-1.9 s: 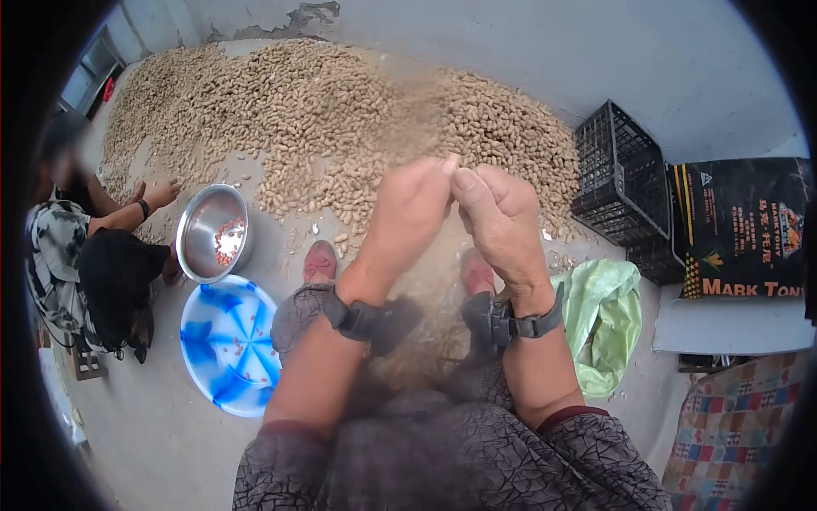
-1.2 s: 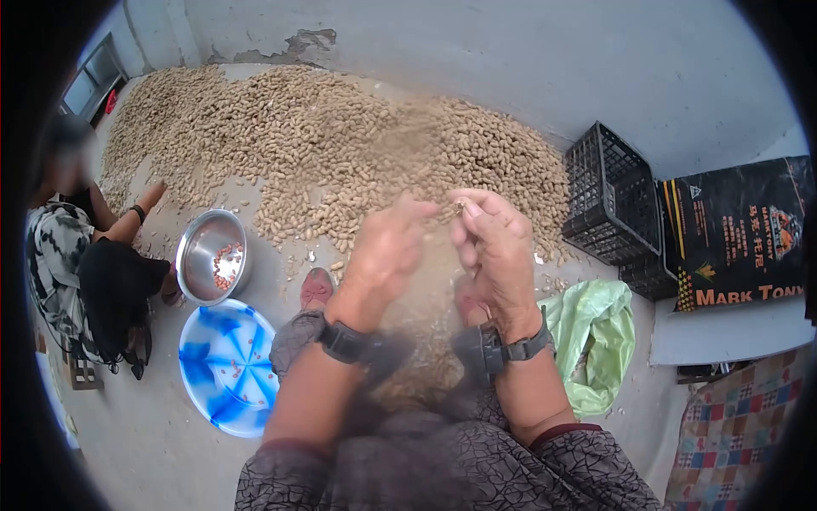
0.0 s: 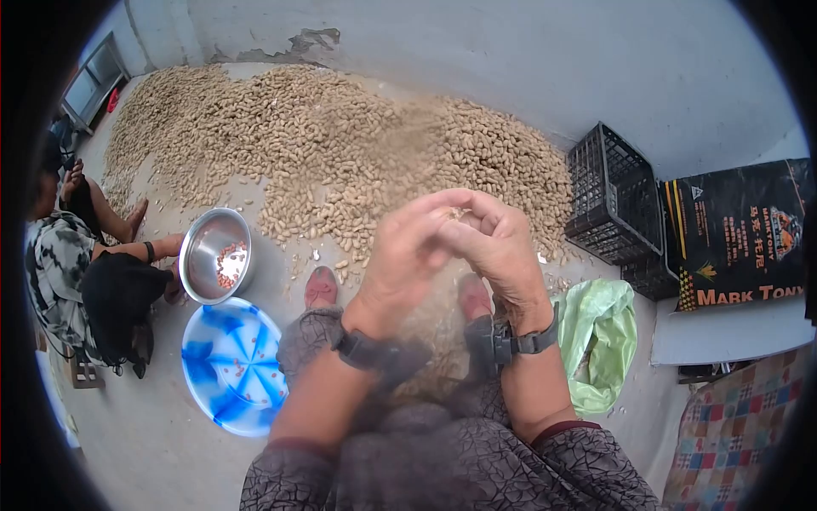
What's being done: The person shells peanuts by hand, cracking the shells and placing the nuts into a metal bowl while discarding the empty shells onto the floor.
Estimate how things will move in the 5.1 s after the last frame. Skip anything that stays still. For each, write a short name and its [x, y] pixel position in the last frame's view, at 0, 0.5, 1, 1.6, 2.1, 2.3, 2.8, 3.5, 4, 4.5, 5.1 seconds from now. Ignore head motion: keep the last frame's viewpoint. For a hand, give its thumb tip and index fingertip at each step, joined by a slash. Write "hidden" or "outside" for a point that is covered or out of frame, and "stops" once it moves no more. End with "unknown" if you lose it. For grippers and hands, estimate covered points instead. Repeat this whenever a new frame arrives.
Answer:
peanut pod: [456, 213] [479, 224] [465, 214] [454, 211] [445, 209] [442, 208] [471, 221] hidden hidden [455, 218] [449, 214]
left hand: [440, 208]/[461, 200] [466, 214]/[487, 231] [454, 204]/[477, 221] [438, 207]/[451, 227] [423, 196]/[441, 209] [424, 196]/[442, 205] [462, 212]/[468, 211] [436, 206]/[450, 212] [411, 211]/[423, 213] [409, 196]/[421, 195] [426, 193]/[450, 208]
right hand: [441, 228]/[437, 208] [467, 230]/[449, 222] [465, 219]/[453, 215] [458, 204]/[461, 226] [449, 206]/[445, 220] [452, 213]/[445, 220] [475, 225]/[469, 228] [460, 203]/[454, 221] [427, 217]/[428, 225] [459, 216]/[457, 217] [450, 223]/[448, 220]

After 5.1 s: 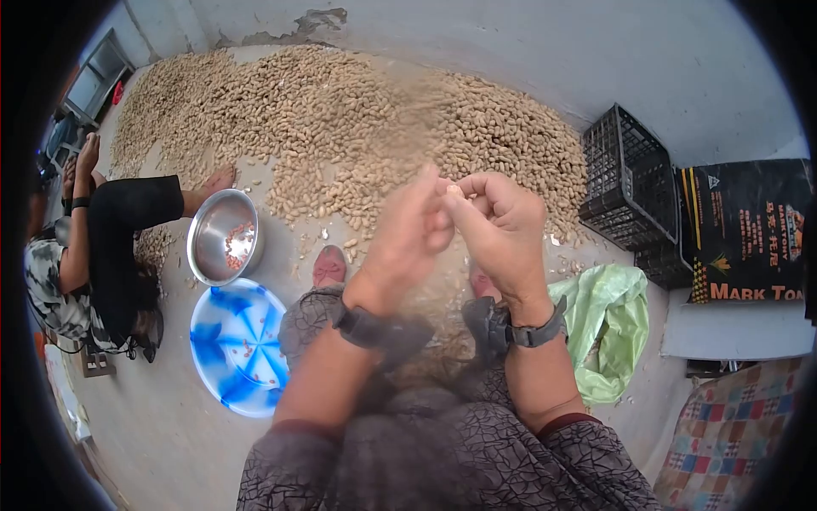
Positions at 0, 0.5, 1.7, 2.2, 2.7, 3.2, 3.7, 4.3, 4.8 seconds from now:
peanut pod: hidden hidden hidden [455, 193] [467, 192] [460, 198] [480, 208] [479, 212] [478, 215]
left hand: [429, 169]/[455, 184] [436, 180]/[444, 199] [485, 225]/[495, 220] [440, 182]/[454, 188] [460, 192]/[469, 177] [451, 191]/[459, 191] [487, 220]/[501, 209] [500, 243]/[508, 223] [484, 232]/[495, 219]
right hand: [454, 200]/[453, 197] [454, 204]/[461, 204] [503, 160]/[471, 183] [470, 202]/[469, 195] [483, 199]/[483, 193] [489, 194]/[486, 191] [475, 214]/[453, 200] [474, 211]/[456, 203] [471, 222]/[454, 202]

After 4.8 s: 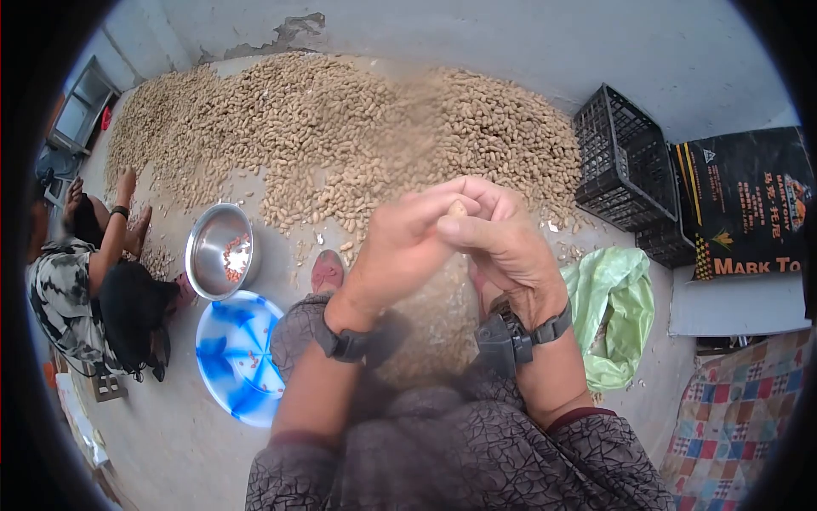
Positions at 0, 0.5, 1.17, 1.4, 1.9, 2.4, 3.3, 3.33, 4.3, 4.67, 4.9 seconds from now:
peanut pod: [457, 210] [461, 205] [445, 180] [430, 180] [428, 176] [423, 184] [417, 189] [418, 190] [430, 205] [447, 212] [433, 213]
left hand: [466, 226]/[477, 212] [472, 242]/[474, 230] [445, 190]/[463, 180] [425, 186]/[444, 168] [425, 183]/[446, 169] [404, 173]/[433, 166] [398, 164]/[421, 198] [400, 165]/[421, 199] [429, 207]/[429, 217] [445, 216]/[452, 223] [446, 218]/[457, 221]
right hand: [448, 218]/[431, 198] [450, 207]/[432, 201] [456, 181]/[436, 196] [462, 167]/[449, 185] [439, 177]/[431, 187] [437, 176]/[429, 187] [422, 203]/[425, 196] [422, 204]/[425, 199] [444, 217]/[446, 211] [458, 220]/[459, 213] [448, 221]/[447, 213]

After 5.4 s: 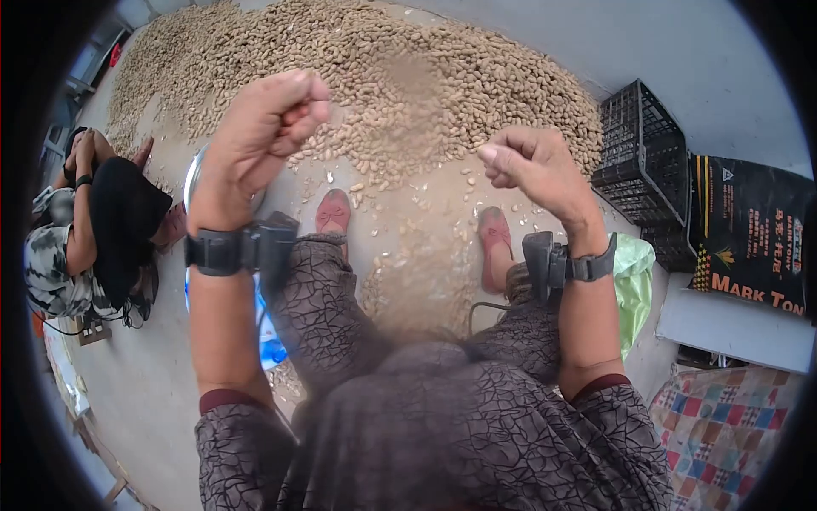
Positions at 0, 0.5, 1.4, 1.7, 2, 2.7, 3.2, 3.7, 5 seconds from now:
handful of peanut pods: hidden hidden hidden hidden [433, 153] [429, 152] [432, 95] [490, 88] hidden
peanut pod: hidden hidden hidden hidden hidden hidden [404, 88] [451, 52] [519, 105]
left hand: [307, 73]/[321, 93] [243, 236]/[249, 242] [281, 218]/[284, 231] [291, 215]/[296, 225] [280, 215]/[286, 225] [281, 200]/[287, 212] [327, 87]/[337, 87] [439, 37]/[439, 43] [521, 120]/[534, 111]
right hand: [482, 158]/[497, 175] [469, 128]/[467, 143] [428, 142]/[422, 156] [419, 139]/[411, 142] [438, 137]/[432, 138] [430, 140]/[431, 143] [423, 82]/[415, 76] [477, 54]/[465, 43] [516, 111]/[481, 101]

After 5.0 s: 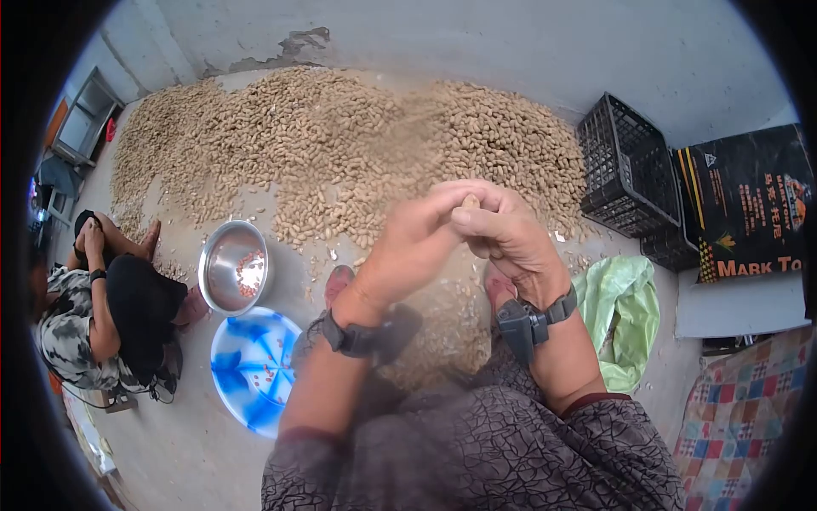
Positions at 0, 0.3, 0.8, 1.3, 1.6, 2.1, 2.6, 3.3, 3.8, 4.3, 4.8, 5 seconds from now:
handful of peanut pods: hidden hidden hidden hidden hidden hidden hidden [504, 233] [507, 254] [505, 233] [493, 257] [496, 263]
peanut pod: [470, 202] [473, 201] [478, 199] [468, 202] [451, 182] [463, 190] [448, 202] hidden hidden hidden hidden hidden
peanut pod: hidden hidden hidden hidden hidden hidden hidden hidden [466, 197] [436, 202] [460, 207] [473, 210]
left hand: [473, 215]/[486, 199] [480, 228]/[491, 212] [484, 227]/[495, 191] [469, 215]/[482, 199] [454, 185]/[465, 176] [468, 195]/[483, 181] [434, 192]/[450, 210] [478, 211]/[486, 208] [462, 194]/[466, 210] [416, 184]/[436, 190] [463, 207]/[478, 199] [484, 218]/[495, 200]
right hand: [464, 214]/[437, 204] [466, 202]/[446, 197] [468, 214]/[454, 204] [457, 212]/[456, 220] [482, 198]/[485, 203] [471, 188]/[466, 201] [453, 218]/[460, 220] [504, 183]/[479, 214] [482, 197]/[468, 209] [507, 185]/[489, 197] [470, 199]/[452, 198] [467, 214]/[444, 207]

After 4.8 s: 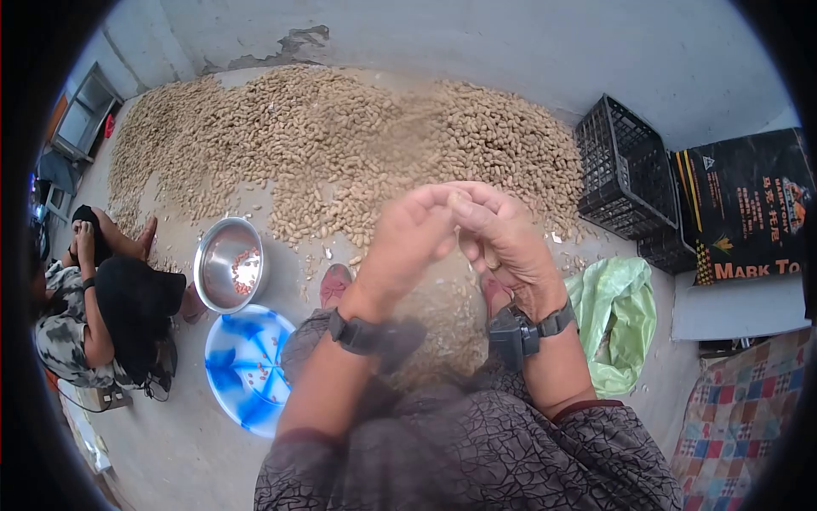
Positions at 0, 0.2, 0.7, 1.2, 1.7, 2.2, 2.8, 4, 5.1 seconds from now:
handful of peanut pods: [489, 255] [492, 260] [494, 261] [498, 263] [483, 264] hidden hidden hidden [468, 224]
peanut pod: [456, 204] [469, 207] [475, 208] [473, 200] [466, 205] [447, 202] hidden [437, 221] hidden
left hand: [459, 204]/[475, 196] [480, 215]/[492, 197] [477, 237]/[494, 222] [473, 226]/[494, 202] [468, 226]/[481, 208] [430, 191]/[449, 196] [427, 196]/[451, 198] [423, 188]/[451, 209] [458, 219]/[460, 215]
right hand: [466, 195]/[448, 195] [462, 211]/[440, 204] [465, 212]/[447, 206] [470, 208]/[457, 215] [455, 214]/[452, 226] [457, 208]/[456, 207] [445, 206]/[447, 217] [442, 226]/[444, 216] [480, 175]/[455, 200]

